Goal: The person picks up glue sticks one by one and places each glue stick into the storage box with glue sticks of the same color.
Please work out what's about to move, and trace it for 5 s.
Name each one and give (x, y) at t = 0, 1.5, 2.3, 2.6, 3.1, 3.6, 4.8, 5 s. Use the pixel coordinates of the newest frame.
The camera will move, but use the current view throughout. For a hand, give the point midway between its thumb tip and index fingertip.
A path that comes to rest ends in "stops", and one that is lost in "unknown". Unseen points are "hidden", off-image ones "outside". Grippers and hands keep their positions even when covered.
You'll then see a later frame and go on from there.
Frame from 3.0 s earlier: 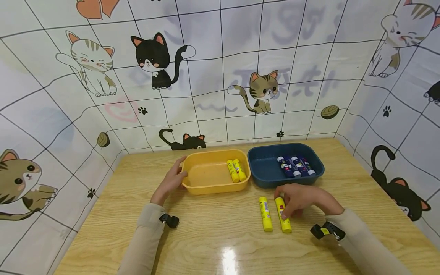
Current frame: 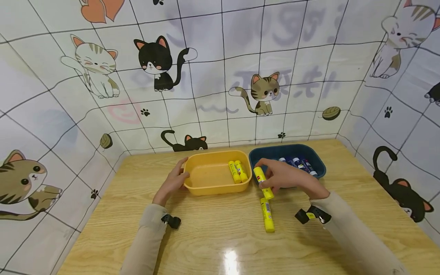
yellow glue stick: (263, 183) (227, 170) (226, 179) (228, 178) (229, 177) (226, 174) stops
right hand: (260, 177) (224, 164) (223, 171) (226, 170) (226, 168) (225, 164) (259, 194) (261, 197)

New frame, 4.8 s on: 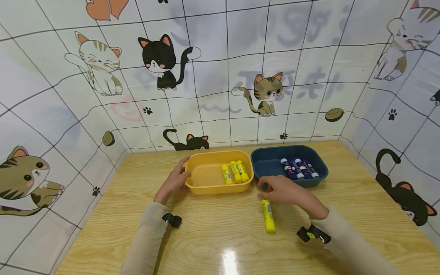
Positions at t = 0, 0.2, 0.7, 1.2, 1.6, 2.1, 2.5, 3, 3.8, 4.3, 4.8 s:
yellow glue stick: (268, 215) (268, 215) (268, 215) (268, 215) (268, 215) (268, 215) (269, 215) (269, 213) (269, 211) (268, 209) (268, 205)
right hand: (260, 194) (263, 197) (264, 200) (263, 202) (263, 205) (263, 206) (264, 207) (265, 206) (264, 204) (263, 202) (262, 197)

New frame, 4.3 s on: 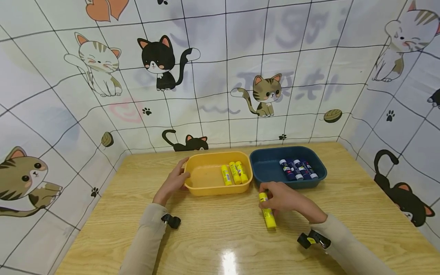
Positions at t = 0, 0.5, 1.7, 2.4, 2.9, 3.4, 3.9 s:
yellow glue stick: (267, 210) (267, 206) (254, 176) (241, 163) (230, 163) (220, 169) (221, 175)
right hand: (262, 203) (261, 198) (249, 168) (236, 157) (226, 157) (218, 161) (219, 167)

